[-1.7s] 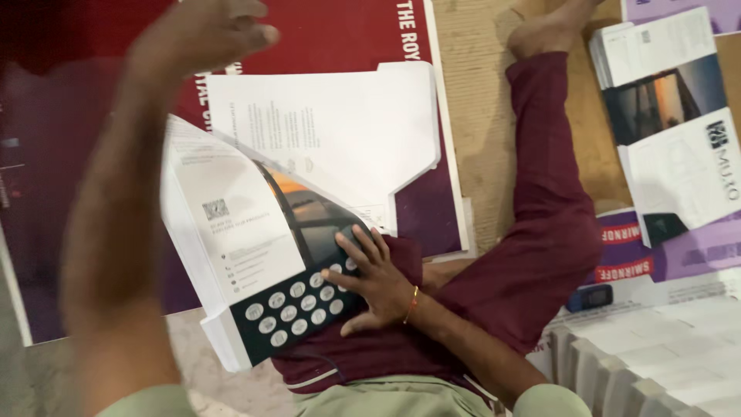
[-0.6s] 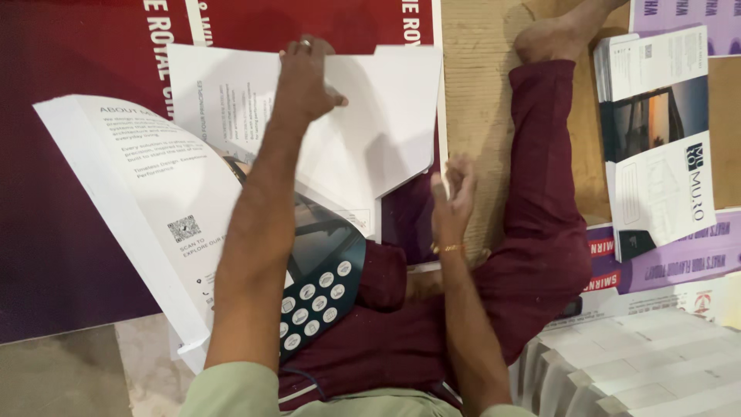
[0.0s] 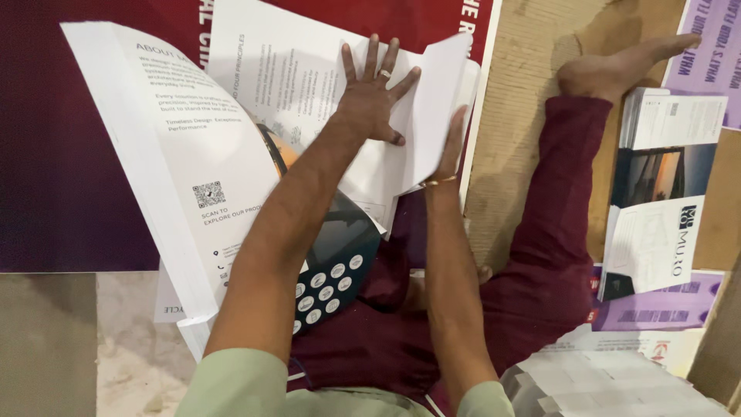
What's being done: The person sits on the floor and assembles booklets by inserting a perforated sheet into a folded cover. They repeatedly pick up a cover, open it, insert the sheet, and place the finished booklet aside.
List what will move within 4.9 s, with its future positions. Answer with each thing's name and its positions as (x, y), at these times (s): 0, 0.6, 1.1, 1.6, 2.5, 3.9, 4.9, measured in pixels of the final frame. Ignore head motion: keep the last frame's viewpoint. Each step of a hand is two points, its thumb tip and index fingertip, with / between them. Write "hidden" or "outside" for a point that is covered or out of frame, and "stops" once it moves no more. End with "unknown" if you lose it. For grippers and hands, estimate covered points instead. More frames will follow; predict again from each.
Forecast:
printed die-cut folder sheet: (342, 104) (340, 121) (338, 145) (239, 240) (203, 227) (203, 227) hidden
printed die-cut folder sheet: hidden hidden hidden (349, 143) (343, 141) (323, 145) (244, 264)
left hand: (397, 147)/(414, 72) (342, 40)/(333, 7) (328, 45)/(316, 22) (358, 44)/(350, 21) (373, 117)/(373, 74) (328, 81)/(320, 53) (337, 61)/(331, 42)
right hand: (459, 113)/(425, 92) (358, 135)/(405, 94) (398, 198)/(395, 187) (320, 364)/(322, 308) (446, 194)/(479, 177) (345, 145)/(386, 106) (322, 388)/(322, 323)

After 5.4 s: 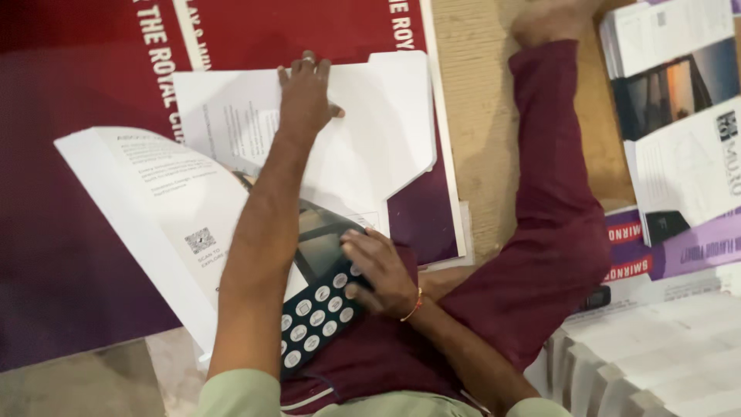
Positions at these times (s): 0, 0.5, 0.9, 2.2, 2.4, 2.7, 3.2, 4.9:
printed die-cut folder sheet: (324, 133) (319, 129) (308, 114) (311, 124) (272, 249) (257, 256) (228, 235) (228, 235)
printed die-cut folder sheet: hidden hidden hidden hidden (321, 139) (321, 139) (320, 132) (306, 122)
left hand: (340, 113)/(321, 59) (343, 104)/(318, 53) (371, 131)/(362, 55) (251, 47)/(229, 30) (212, 20)/(204, 22) (309, 57)/(294, 40) (355, 113)/(337, 59) (283, 62)/(256, 31)
right hand: (343, 288)/(346, 245) (430, 150)/(468, 118) (427, 100)/(405, 90) (380, 173)/(386, 151) (346, 307)/(344, 244) (348, 342)/(337, 277) (368, 273)/(378, 224) (329, 190)/(347, 133)

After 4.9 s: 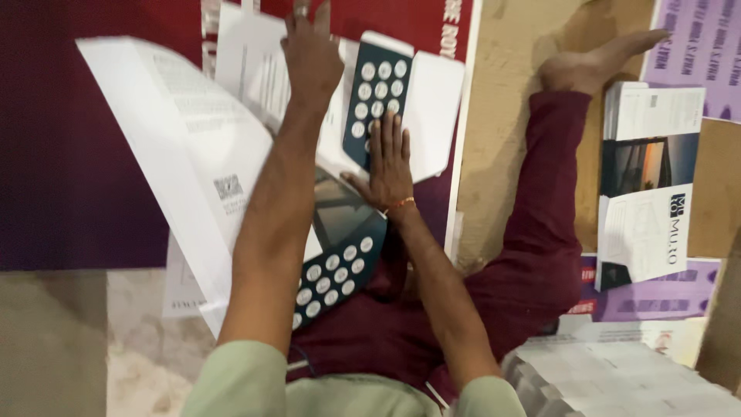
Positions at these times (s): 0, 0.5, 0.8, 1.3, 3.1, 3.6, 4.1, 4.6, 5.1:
printed die-cut folder sheet: (336, 104) (273, 216) (249, 208) (220, 211) (220, 211) (220, 211) hidden hidden hidden
printed die-cut folder sheet: hidden (371, 138) (371, 138) (358, 131) (335, 131) (341, 136) (266, 238) (230, 222) (234, 216)
printed die-cut folder sheet: hidden hidden hidden hidden hidden hidden (377, 157) (356, 154) (357, 148)
left hand: (335, 41)/(322, 4) outside (389, 91)/(379, 50) (379, 121)/(380, 67) (338, 63)/(325, 45) (314, 33)/(302, 20) unknown
right hand: (344, 173)/(380, 124) (349, 320)/(363, 251) (338, 327)/(352, 263) (423, 229)/(435, 201) (354, 143)/(397, 99) (384, 206)/(385, 191) (342, 343)/(350, 280) (367, 286)/(385, 246) (457, 223)/(478, 204)

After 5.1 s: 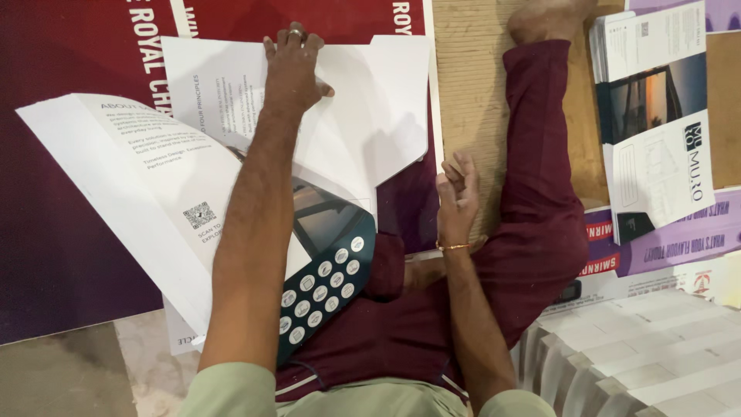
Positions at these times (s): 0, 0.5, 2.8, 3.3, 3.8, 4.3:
printed die-cut folder sheet: (313, 116) (311, 114) (272, 228) (186, 250) stops
printed die-cut folder sheet: hidden hidden (356, 131) (319, 131) (296, 131) (305, 140)
right hand: (442, 177)/(462, 152) (441, 147)/(458, 117) (359, 298)/(350, 251) (381, 261)/(381, 210) (437, 182)/(462, 159) (431, 148)/(415, 133)

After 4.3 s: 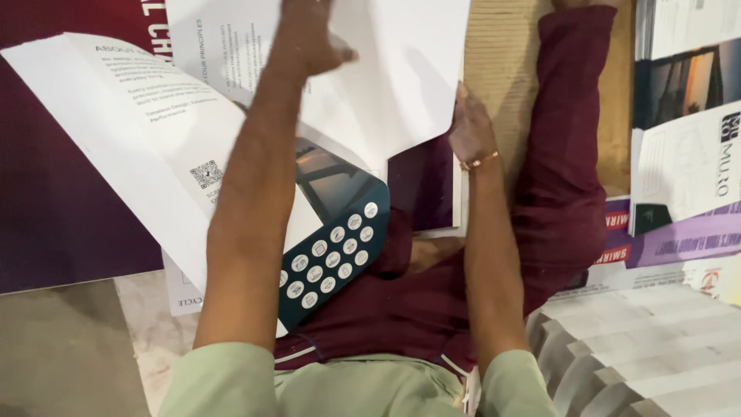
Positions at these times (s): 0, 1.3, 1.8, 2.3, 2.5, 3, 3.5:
printed die-cut folder sheet: (330, 75) (322, 71) (341, 86) (289, 209) (255, 197) (244, 186) (244, 186)
printed die-cut folder sheet: hidden hidden hidden (380, 94) (364, 95) (356, 95) (361, 87)
right hand: (465, 89)/(448, 74) (346, 99)/(386, 41) (414, 169)/(424, 178) (372, 291)/(375, 223) (368, 283)/(369, 223) (412, 223)/(415, 188) (487, 102)/(476, 82)

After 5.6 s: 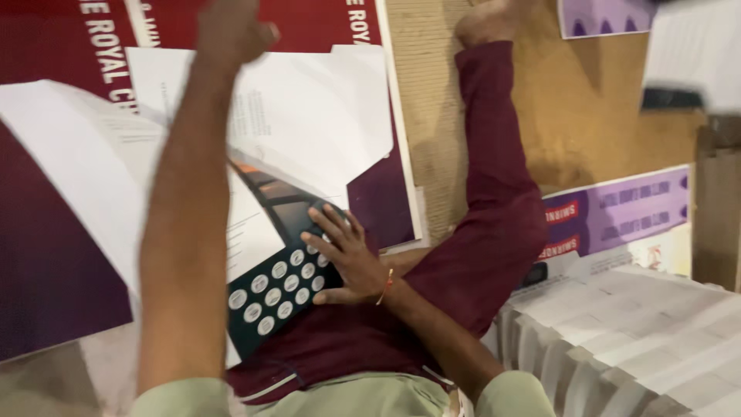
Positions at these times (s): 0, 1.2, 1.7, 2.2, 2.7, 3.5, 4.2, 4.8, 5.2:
printed die-cut folder sheet: (226, 220) (180, 185) (180, 185) (180, 185) (180, 185) hidden hidden hidden hidden
printed die-cut folder sheet: (289, 116) (267, 95) (240, 99) (254, 93) (297, 73) hidden hidden hidden hidden
stack of white unfolded folder sheets: hidden hidden hidden hidden hidden (233, 125) (256, 140) (255, 121) (262, 117)
left hand: (291, 55)/(267, 9) (325, 109)/(317, 35) (307, 69)/(303, 26) (257, 41)/(233, 2) (243, 3)/outside (246, 149)/(225, 113) (152, 219)/(137, 225) (182, 209)/(169, 211) (182, 198)/(169, 201)
right hand: (312, 305)/(305, 235) (367, 75)/(348, 62) (305, 80)/(319, 41) (310, 149)/(332, 90) (408, 111)/(394, 110) (414, 150)/(412, 143) (334, 189)/(355, 176) (318, 198)/(322, 195) (318, 195)/(324, 192)

